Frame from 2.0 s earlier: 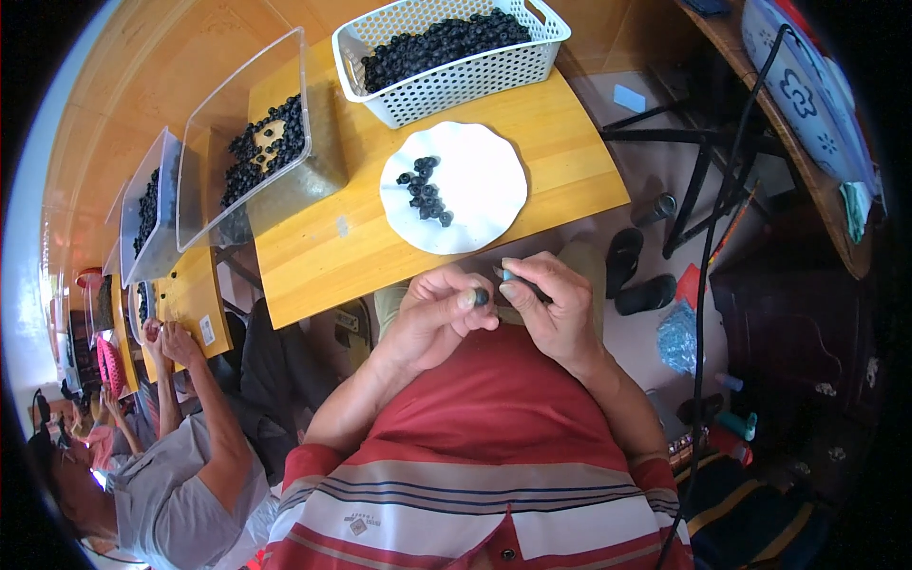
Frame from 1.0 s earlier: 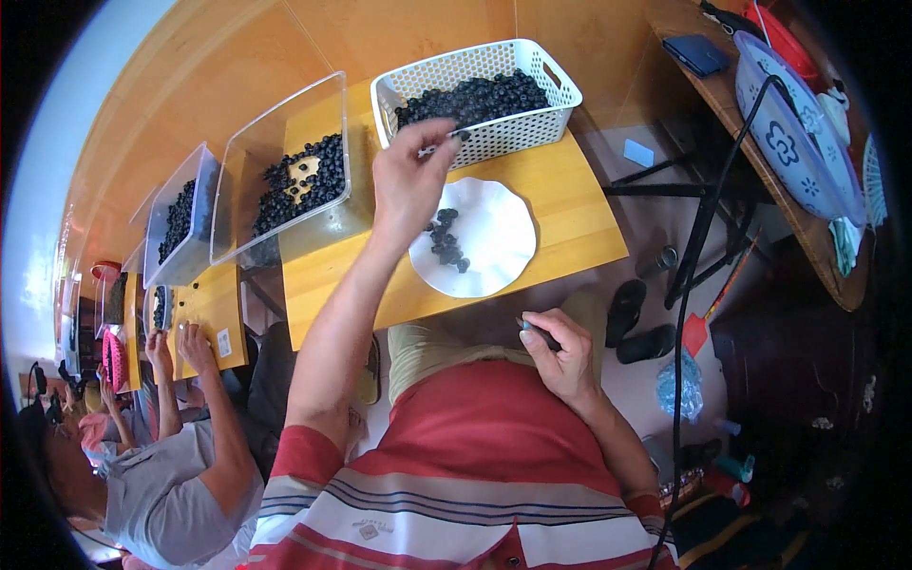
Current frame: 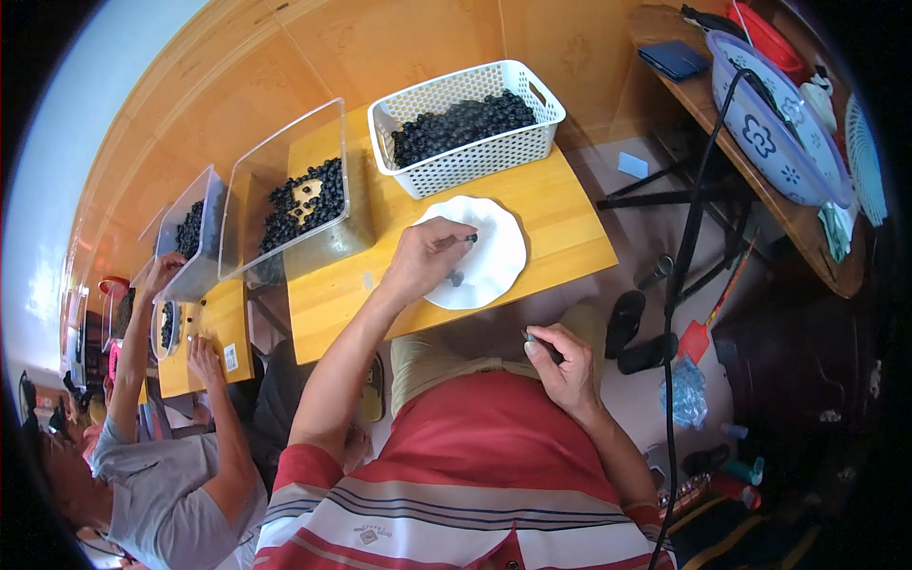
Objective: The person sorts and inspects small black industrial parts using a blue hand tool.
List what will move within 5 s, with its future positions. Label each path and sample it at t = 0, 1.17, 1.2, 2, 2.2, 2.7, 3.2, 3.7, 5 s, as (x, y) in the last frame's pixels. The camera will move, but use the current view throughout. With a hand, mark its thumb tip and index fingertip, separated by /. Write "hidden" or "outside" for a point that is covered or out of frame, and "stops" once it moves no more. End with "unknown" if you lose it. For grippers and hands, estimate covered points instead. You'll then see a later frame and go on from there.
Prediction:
blue and black hand tool: (533, 338) (501, 334) (501, 334) (502, 332) (506, 336) (502, 341) (527, 348) (552, 333) (553, 338)
small black round part: (472, 238) (480, 322) (480, 324) (476, 344) (473, 340) (479, 336) (492, 355) (496, 271) hidden
left hand: (464, 249)/(471, 234) (465, 324)/(476, 308) (464, 325)/(476, 309) (464, 343)/(472, 336) (465, 339)/(467, 335) (462, 335)/(472, 327) (486, 352)/(475, 341) (489, 274)/(470, 281) (449, 244)/(453, 238)
right hand: (531, 344)/(531, 330) (494, 342)/(501, 321) (493, 343)/(500, 322) (497, 342)/(502, 322) (502, 343)/(505, 323) (493, 352)/(502, 332) (493, 353)/(493, 344) (528, 325)/(523, 333) (528, 334)/(528, 342)

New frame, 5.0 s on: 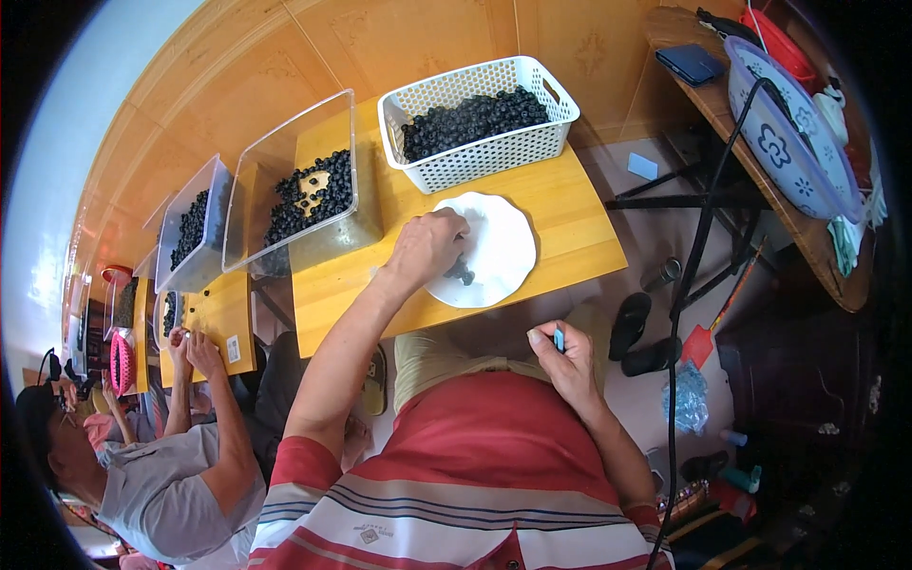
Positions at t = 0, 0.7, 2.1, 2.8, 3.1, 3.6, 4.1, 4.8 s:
blue and black hand tool: (559, 339) (561, 337) (522, 311) (507, 322) (506, 327) (511, 326) (500, 335) (498, 336)
small black round part: hidden (474, 236) (479, 294) (489, 312) (489, 318) (484, 323) stops
left hand: (456, 240)/(461, 235) (474, 245)/(481, 234) (465, 298)/(472, 284) (474, 314)/(482, 302) (474, 319)/(482, 309) (471, 324)/(477, 318) stops
right hand: (534, 334)/(534, 343) (537, 331)/(536, 341) (522, 313)/(515, 300) (503, 331)/(507, 312) (501, 336)/(505, 315) (506, 334)/(508, 313) (495, 345)/(499, 323) (492, 346)/(496, 323)

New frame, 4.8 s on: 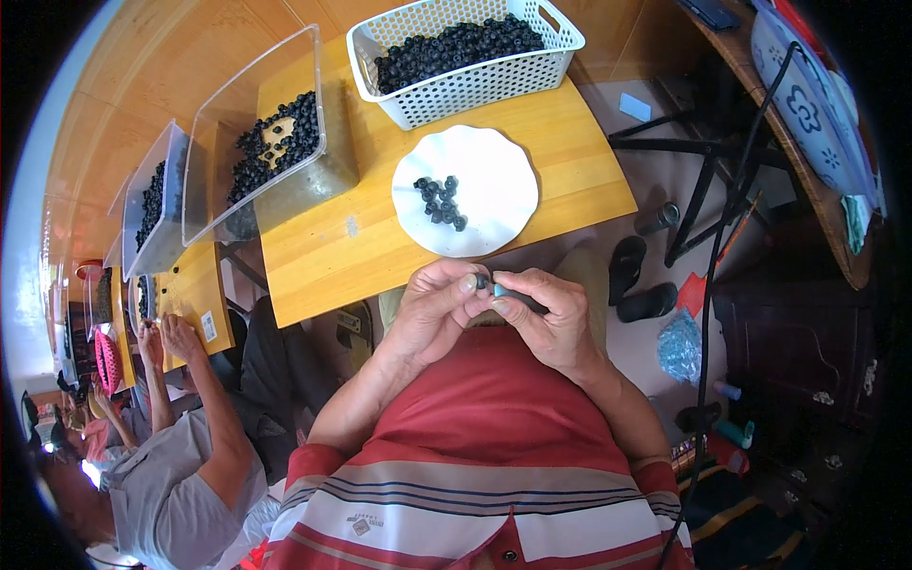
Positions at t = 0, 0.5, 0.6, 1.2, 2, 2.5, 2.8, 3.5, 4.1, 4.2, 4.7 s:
blue and black hand tool: (502, 291) (503, 293) (501, 295) (504, 284) (511, 287) (528, 268) (539, 276) (551, 280) (554, 277) (547, 270) (528, 268)
small black round part: (480, 281) (479, 285) (480, 283) (485, 282) (491, 281) (506, 291) (480, 189) hidden hidden hidden hidden
small black round part: hidden hidden hidden hidden hidden hidden hidden hidden (472, 181) (472, 191) (480, 235)
left hand: (463, 279)/(474, 271) (461, 284)/(472, 278) (462, 281)/(471, 276) (468, 280)/(478, 274) (473, 280)/(482, 276) (488, 290)/(495, 282) (471, 196)/(468, 189) (448, 188)/(451, 179) (474, 195)/(473, 186) (471, 198)/(470, 187) (465, 237)/(470, 223)
right hand: (496, 303)/(499, 276) (497, 304)/(500, 277) (496, 307)/(498, 280) (497, 293)/(501, 266) (487, 298)/(511, 295) (511, 271)/(518, 290) (524, 275)/(526, 292) (538, 277)/(546, 296) (540, 274)/(540, 289) (542, 273)/(530, 276) (524, 275)/(522, 254)

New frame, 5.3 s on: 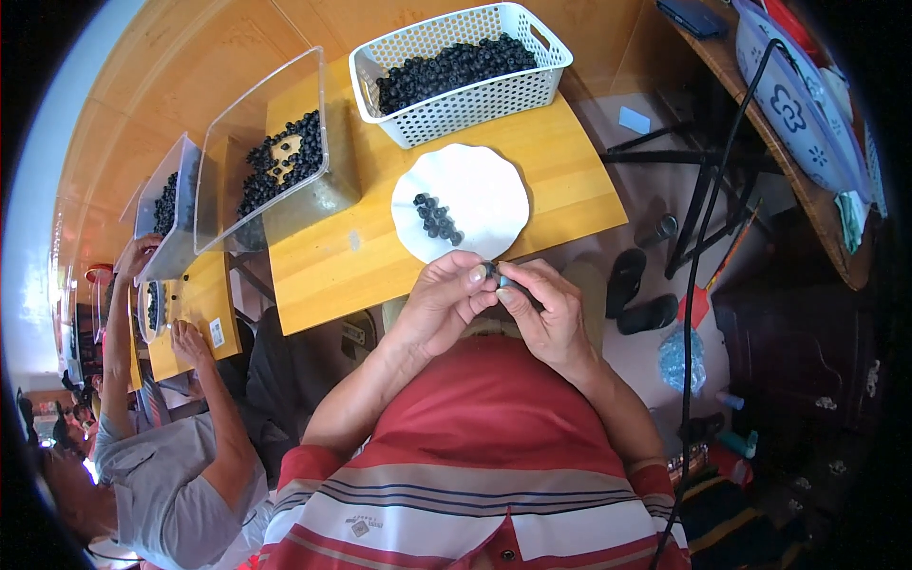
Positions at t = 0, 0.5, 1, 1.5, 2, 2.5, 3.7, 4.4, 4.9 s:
blue and black hand tool: (506, 282) (505, 290) (511, 293) (500, 300) (521, 294) (542, 291) (534, 300) (532, 294) (535, 292)
small black round part: (487, 271) (488, 282) (487, 293) (482, 290) (487, 262) hidden hidden hidden hidden
left hand: (474, 270)/(478, 260) (474, 280)/(483, 271) (471, 290)/(481, 283) (464, 288)/(479, 279) (472, 262)/(477, 254) (426, 108)/(419, 94) (448, 201)/(448, 193) (445, 213)/(452, 200) (453, 228)/(462, 214)
right hand: (503, 291)/(504, 267) (501, 299)/(504, 275) (509, 299)/(506, 277) (497, 308)/(498, 285) (521, 300)/(518, 279) (539, 301)/(542, 279) (530, 311)/(532, 292) (530, 304)/(530, 287) (531, 304)/(532, 288)

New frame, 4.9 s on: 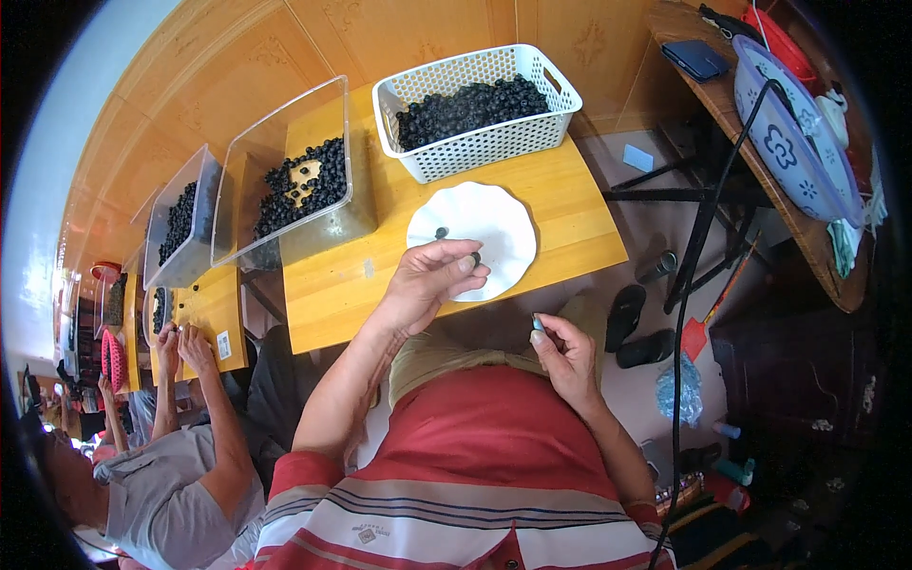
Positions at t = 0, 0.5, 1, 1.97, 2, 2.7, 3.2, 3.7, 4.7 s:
blue and black hand tool: (539, 325) (532, 317) (510, 314) (501, 326) (501, 326) (512, 319) (500, 333) (503, 331) (507, 329)
small black round part: (475, 258) (475, 275) (480, 298) (483, 315) (483, 317) (484, 325) stops
left hand: (465, 262)/(474, 249) (463, 278)/(466, 266) (468, 301)/(471, 289) (468, 314)/(478, 305) (468, 315)/(477, 307) (470, 323)/(480, 316) stops
right hand: (535, 336)/(536, 321) (529, 329)/(529, 309) (509, 324)/(509, 299) (499, 336)/(499, 310) (499, 338)/(500, 311) (509, 329)/(511, 304) (498, 344)/(497, 318) (500, 342)/(501, 316) (507, 338)/(504, 315)

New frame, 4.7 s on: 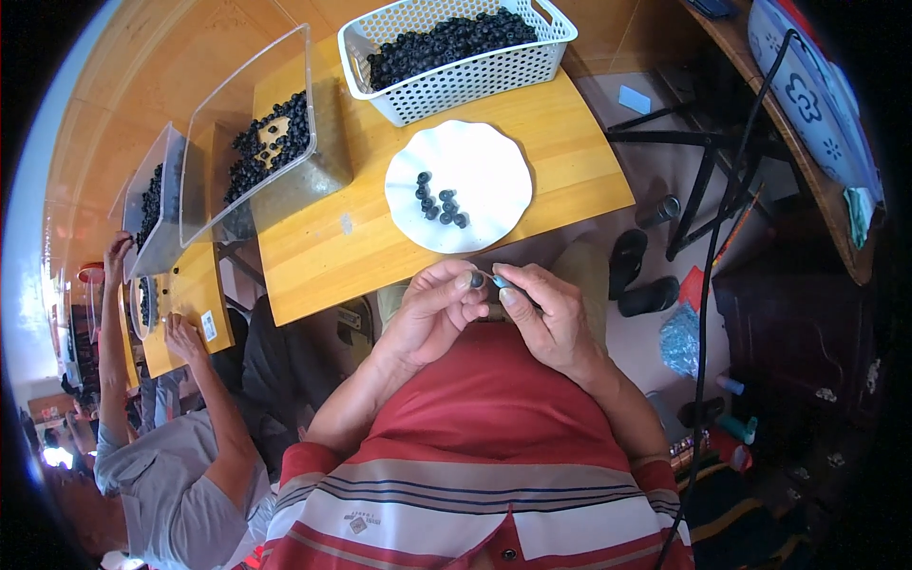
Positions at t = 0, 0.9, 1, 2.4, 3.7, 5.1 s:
blue and black hand tool: (503, 284) (496, 289) (496, 289) (543, 289) (570, 299) (575, 271)
small black round part: hidden hidden hidden hidden (456, 187) (455, 230)
left hand: (460, 278)/(473, 268) (462, 281)/(474, 277) (462, 281)/(474, 278) (435, 63)/(428, 58) (445, 198)/(456, 183) (456, 240)/(453, 225)
right hand: (504, 294)/(499, 268) (485, 295)/(511, 296) (484, 296)/(511, 297) (530, 291)/(539, 294) (556, 295)/(564, 308) (562, 267)/(567, 283)

